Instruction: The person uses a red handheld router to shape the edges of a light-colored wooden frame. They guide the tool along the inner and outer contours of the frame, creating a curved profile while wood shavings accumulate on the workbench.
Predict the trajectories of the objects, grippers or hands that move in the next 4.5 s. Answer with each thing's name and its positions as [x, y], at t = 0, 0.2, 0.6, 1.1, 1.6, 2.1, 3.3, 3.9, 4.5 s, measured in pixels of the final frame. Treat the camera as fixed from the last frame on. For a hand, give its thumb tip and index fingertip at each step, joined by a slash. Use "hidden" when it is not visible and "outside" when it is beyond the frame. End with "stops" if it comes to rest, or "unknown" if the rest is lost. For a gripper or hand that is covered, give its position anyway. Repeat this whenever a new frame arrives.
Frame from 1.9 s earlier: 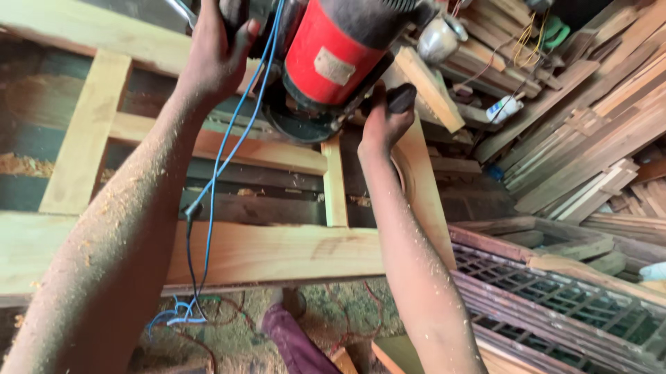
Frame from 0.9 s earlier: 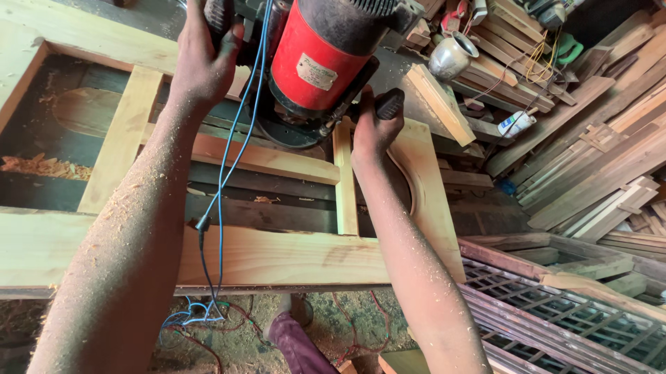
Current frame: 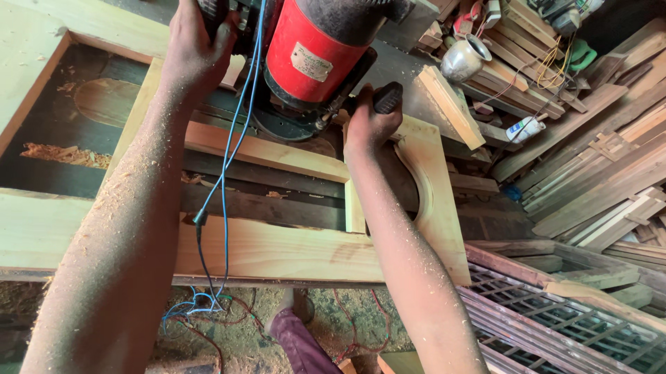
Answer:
red and black handheld router: [312, 54] [314, 50] [311, 47] [303, 44] [297, 40] [285, 31] [276, 29] [265, 25] [260, 19]
left hand: [232, 20]/outside [229, 19]/outside [227, 11]/outside [219, 14]/outside [209, 5]/outside outside outside outside outside
right hand: [369, 86]/[372, 97] [369, 87]/[374, 97] [365, 85]/[370, 95] [358, 84]/[363, 93] [353, 81]/[358, 89] [344, 76]/[350, 82] [338, 69]/[341, 78] [334, 62]/[337, 70] [329, 60]/[332, 68]

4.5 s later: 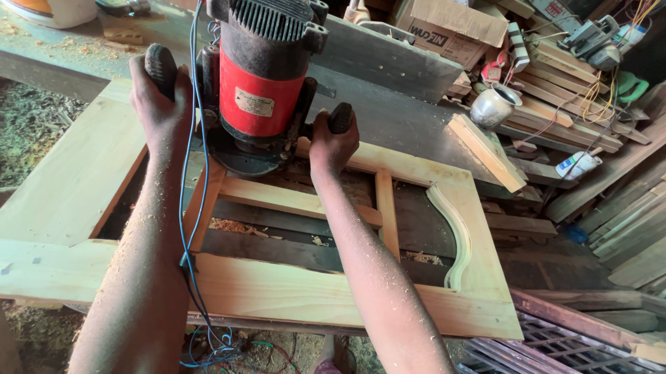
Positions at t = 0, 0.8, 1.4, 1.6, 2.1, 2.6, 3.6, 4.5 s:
red and black handheld router: [260, 88] [249, 87] [247, 84] [245, 81] [248, 88] [260, 93] [253, 93] [258, 96]
left hand: [181, 74]/[159, 62] [178, 72]/[158, 61] [179, 65]/[153, 50] [182, 61]/[132, 41] [166, 71]/[158, 72] [181, 82]/[176, 77] [173, 81]/[154, 87] [176, 83]/[160, 91]
right hand: [324, 112]/[328, 119] [314, 111]/[322, 119] [310, 116]/[320, 127] [304, 117]/[318, 128] [306, 113]/[318, 125] [321, 117]/[328, 128] [315, 114]/[324, 126] [314, 108]/[321, 112]

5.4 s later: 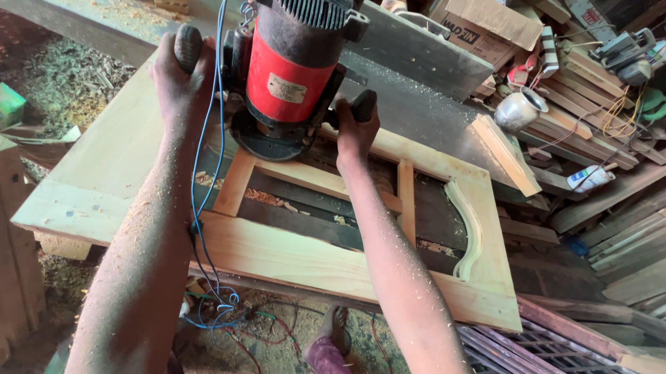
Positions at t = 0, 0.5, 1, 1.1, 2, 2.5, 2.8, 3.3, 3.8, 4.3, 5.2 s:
red and black handheld router: [288, 75] [289, 74] [289, 69] [290, 71] [290, 83] [286, 92] [287, 93] [284, 98] [280, 99] [263, 102] [268, 102]
left hand: [210, 44]/[193, 54] [218, 45]/[194, 52] [217, 44]/[197, 35] [218, 41]/[198, 35] [216, 54]/[194, 61] [210, 59]/[191, 67] [211, 61]/[189, 71] [206, 63]/[186, 75] [203, 64]/[184, 77] [207, 54]/[195, 67] [152, 48]/[164, 81]
right hand: [342, 98]/[350, 104] [343, 93]/[349, 100] [344, 93]/[351, 98] [343, 94]/[350, 99] [342, 106]/[351, 109] [339, 111]/[348, 119] [341, 113]/[348, 123] [339, 117]/[346, 125] [336, 121]/[344, 131] [318, 144]/[331, 157] [327, 125]/[334, 132]

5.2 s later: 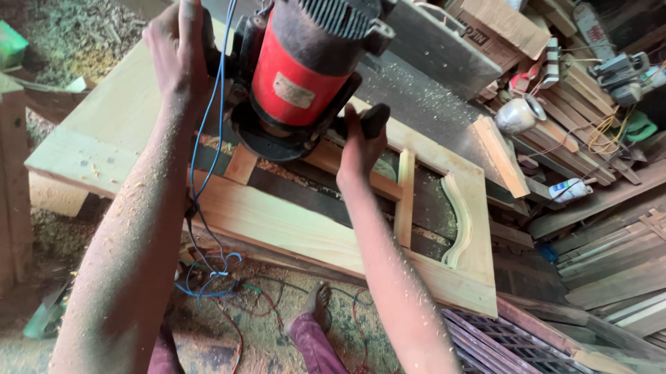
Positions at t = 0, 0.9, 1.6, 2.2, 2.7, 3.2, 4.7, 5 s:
red and black handheld router: [298, 77] [307, 67] [319, 56] [323, 42] [327, 39] [318, 51] [299, 73] [301, 74]
right hand: [352, 109]/[357, 118] [357, 88]/[359, 90] [364, 81]/[367, 88] [370, 73]/[372, 77] [373, 70]/[374, 73] [363, 76]/[365, 80] [349, 91]/[352, 94] [349, 94]/[353, 99]

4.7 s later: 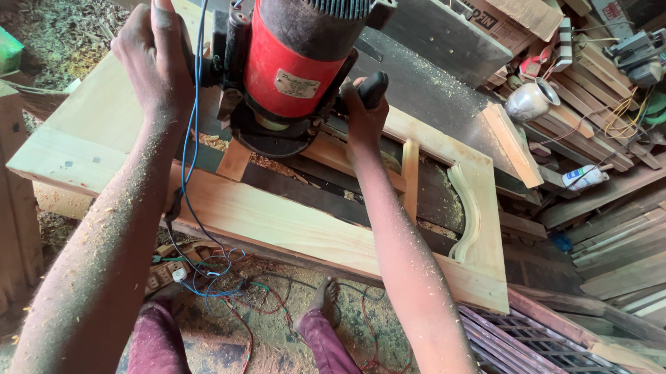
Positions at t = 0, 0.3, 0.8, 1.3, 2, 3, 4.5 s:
red and black handheld router: [293, 69] [295, 70] [310, 88] [329, 93] [323, 92] [301, 80] [286, 77]
left hand: [156, 7]/[171, 46] [161, 10]/[171, 44] [190, 27]/[193, 62] [216, 30]/[213, 66] [212, 29]/[207, 66] [177, 17]/[182, 61] [162, 16]/[171, 52]
right hand: [347, 84]/[350, 87] [348, 87]/[353, 92] [358, 107]/[363, 109] [377, 110]/[381, 114] [373, 107]/[378, 111] [354, 99]/[356, 107] [341, 102]/[350, 110]

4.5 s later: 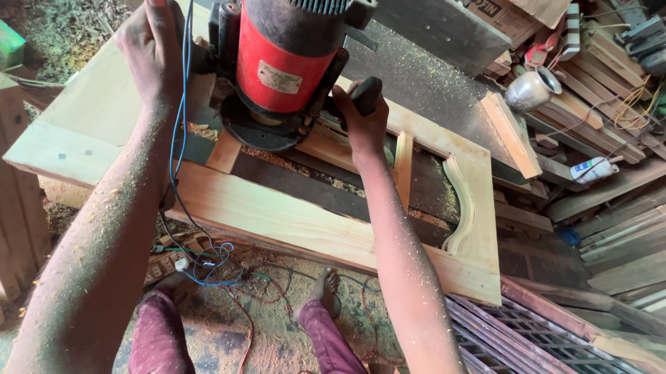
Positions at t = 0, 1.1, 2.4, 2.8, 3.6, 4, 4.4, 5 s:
red and black handheld router: [281, 62] [303, 62] [318, 79] [327, 83] [349, 91] [363, 100] [373, 104] [374, 110]
left hand: outside/[164, 38] [191, 9]/[198, 50] [213, 14]/[207, 60] [228, 23]/[228, 62] [255, 29]/[246, 66] [273, 37]/[264, 68] [287, 46]/[280, 79] [299, 62]/[284, 81]
right hand: [338, 88]/[347, 96] [365, 123]/[372, 114] [374, 142]/[382, 127] [378, 146]/[388, 129] [397, 149]/[405, 131] [409, 156]/[416, 140] [418, 162]/[424, 143] [417, 169]/[429, 149]

